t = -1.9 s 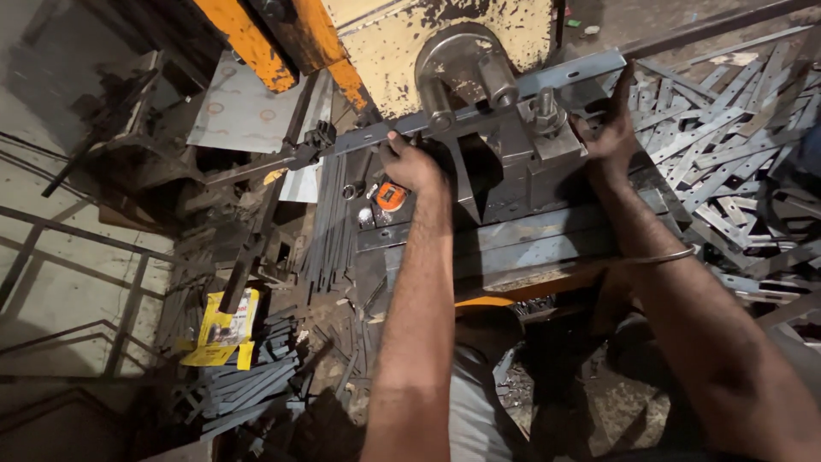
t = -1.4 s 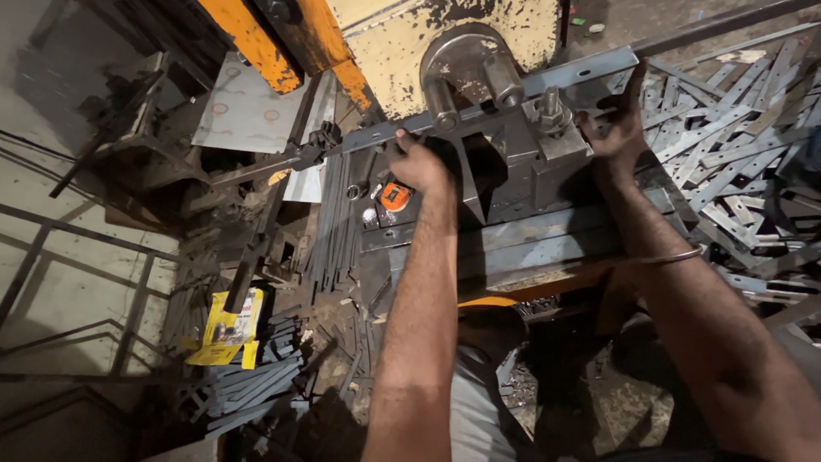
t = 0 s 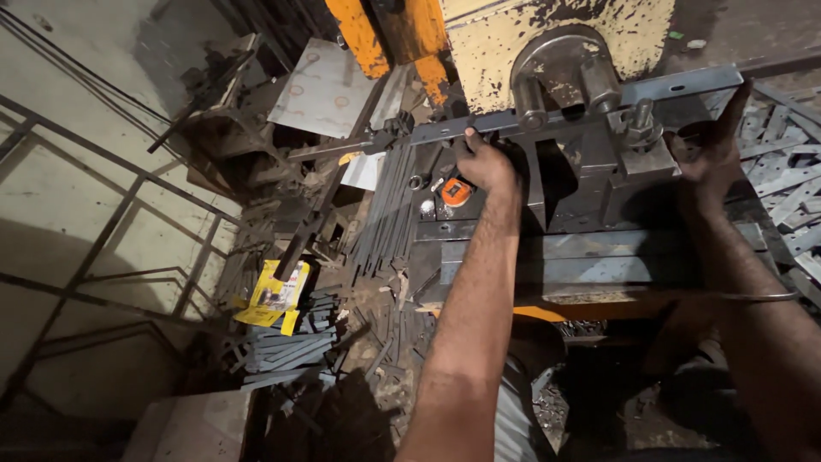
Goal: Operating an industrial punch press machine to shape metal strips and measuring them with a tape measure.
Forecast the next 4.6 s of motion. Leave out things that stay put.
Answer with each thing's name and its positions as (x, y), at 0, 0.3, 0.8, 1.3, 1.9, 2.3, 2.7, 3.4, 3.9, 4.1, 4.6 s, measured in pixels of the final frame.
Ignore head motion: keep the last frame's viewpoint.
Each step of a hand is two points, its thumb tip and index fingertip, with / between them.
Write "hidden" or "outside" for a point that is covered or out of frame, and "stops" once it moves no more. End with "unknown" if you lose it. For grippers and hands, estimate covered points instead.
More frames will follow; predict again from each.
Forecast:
slotted grey metal strip: (575, 108) (576, 107) (574, 111) (561, 117) (553, 117) (550, 119) (554, 116) (543, 118) (527, 119) stops
left hand: (468, 128)/(471, 128) (469, 127)/(476, 130) (469, 131)/(472, 132) (465, 134)/(458, 135) (456, 136)/(458, 137) (462, 132)/(462, 134) (463, 131)/(461, 132) (457, 131)/(455, 136) (445, 132)/(444, 138) (442, 135)/(445, 139) (406, 128)/(411, 130)
right hand: (669, 150)/(750, 107) (667, 149)/(753, 104) (661, 147)/(751, 108) (658, 147)/(731, 104) (648, 137)/(727, 100) (644, 144)/(737, 101) (657, 143)/(749, 102) (665, 151)/(737, 94) (546, 268)/(544, 242) (533, 273)/(530, 237) (524, 274)/(537, 237)

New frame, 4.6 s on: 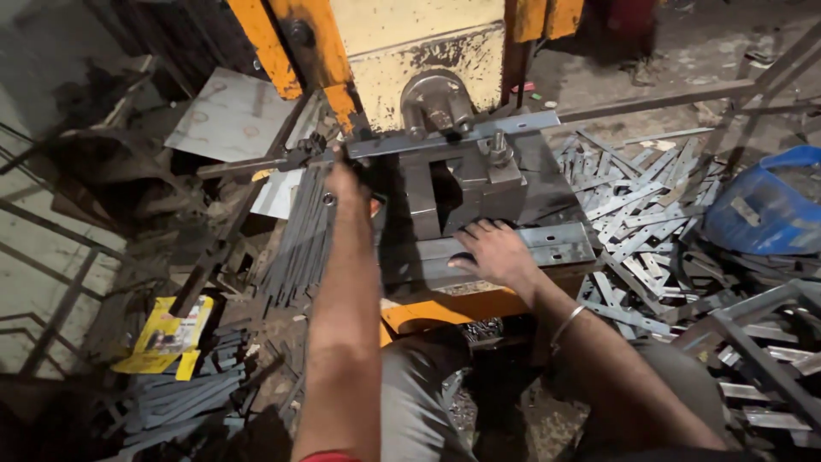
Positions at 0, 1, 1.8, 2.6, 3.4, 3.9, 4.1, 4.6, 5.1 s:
slotted grey metal strip: (439, 137) (434, 155) (498, 128) hidden hidden hidden hidden hidden hidden
slotted grey metal strip: (468, 244) (468, 244) (468, 244) (468, 244) (447, 250) (435, 199) (453, 160) (460, 137) (460, 136)
left hand: (336, 143)/(340, 146) (348, 212)/(346, 203) (463, 159)/(469, 174) (372, 304)/(381, 305) (415, 254)/(421, 254) (362, 199)/(368, 198) (372, 165)/(379, 162) (386, 140)/(390, 136) (390, 146)/(388, 149)
right hand: (451, 265)/(459, 234) (451, 263)/(462, 234) (456, 266)/(466, 242) (461, 261)/(458, 236) (471, 259)/(475, 246) (549, 209)/(554, 168) (559, 162)/(566, 134) (554, 129)/(567, 108) (544, 135)/(559, 118)

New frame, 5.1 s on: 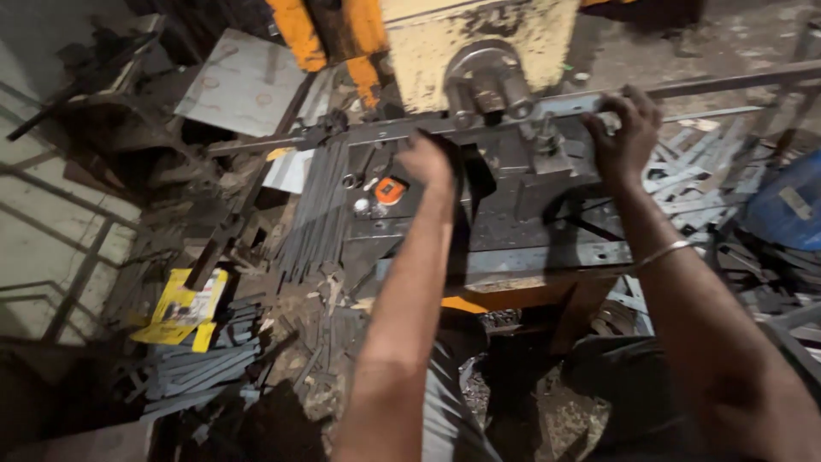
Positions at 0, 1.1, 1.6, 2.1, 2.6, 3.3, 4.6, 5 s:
slotted grey metal strip: (488, 119) (504, 109) (499, 110) (490, 116) (490, 119) (488, 119) (501, 112) (502, 113)
left hand: (410, 130)/(408, 133) (422, 122)/(420, 124) (418, 122)/(420, 124) (416, 127)/(412, 125) (421, 126)/(425, 133) (417, 126)/(417, 127) (421, 125)/(431, 122) (421, 124)/(428, 121)
right hand: (583, 122)/(603, 103) (575, 135)/(633, 100) (574, 143)/(616, 106) (598, 129)/(620, 97) (575, 145)/(621, 100) (578, 135)/(612, 100) (577, 146)/(617, 108) (580, 147)/(616, 109)

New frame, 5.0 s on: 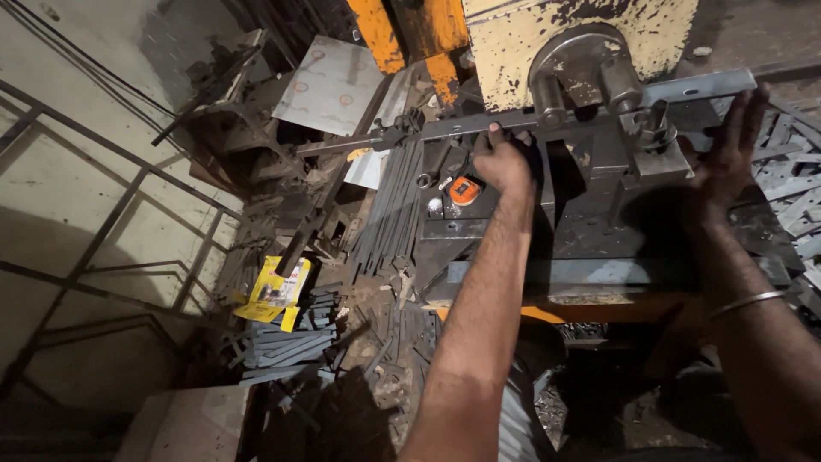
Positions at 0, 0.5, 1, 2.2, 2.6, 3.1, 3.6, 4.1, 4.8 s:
slotted grey metal strip: (588, 108) (584, 108) (573, 115) (558, 120) (553, 124) (567, 110) (564, 115) (570, 116) (578, 113)
left hand: (492, 124)/(500, 121) (489, 125)/(501, 121) (484, 128)/(493, 128) (469, 134)/(478, 131) (472, 135)/(480, 137) (483, 119)/(496, 122) (479, 128)/(492, 132) stops
right hand: (687, 145)/(741, 100) (692, 144)/(738, 102) (714, 122)/(749, 91) (699, 144)/(718, 102) (680, 147)/(702, 105) (676, 141)/(727, 100) (683, 143)/(726, 88) (693, 138)/(721, 94) (703, 137)/(727, 97)

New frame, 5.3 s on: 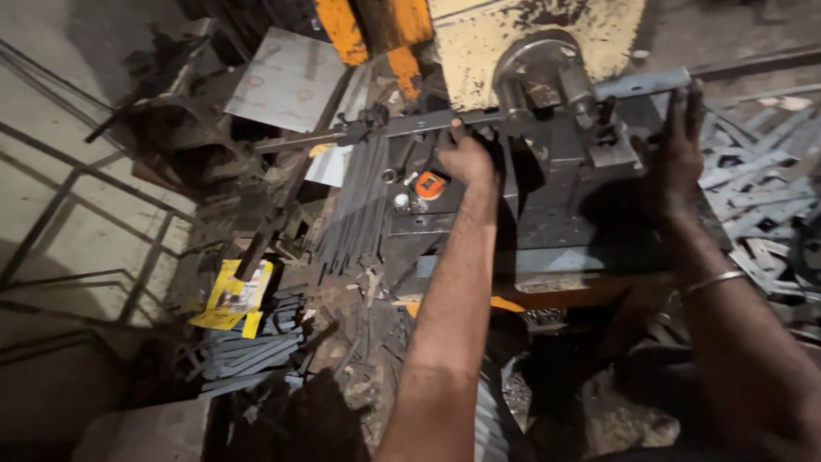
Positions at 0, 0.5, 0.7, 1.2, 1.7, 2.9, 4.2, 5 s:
slotted grey metal strip: (536, 105) (517, 104) (511, 110) (504, 113) (502, 115) (522, 127) hidden hidden
left hand: (455, 119)/(465, 118) (440, 119)/(452, 120) (434, 123)/(443, 125) (410, 123)/(421, 125) (401, 145)/(405, 163) (440, 175)/(443, 169) (511, 176)/(508, 157) (461, 305)/(466, 295)
right hand: (637, 138)/(682, 87) (559, 231)/(558, 219) (522, 249)/(527, 227) (515, 250)/(530, 227) (514, 247)/(532, 227) (512, 251)/(530, 226) (519, 252)/(532, 232) (522, 257)/(534, 231)

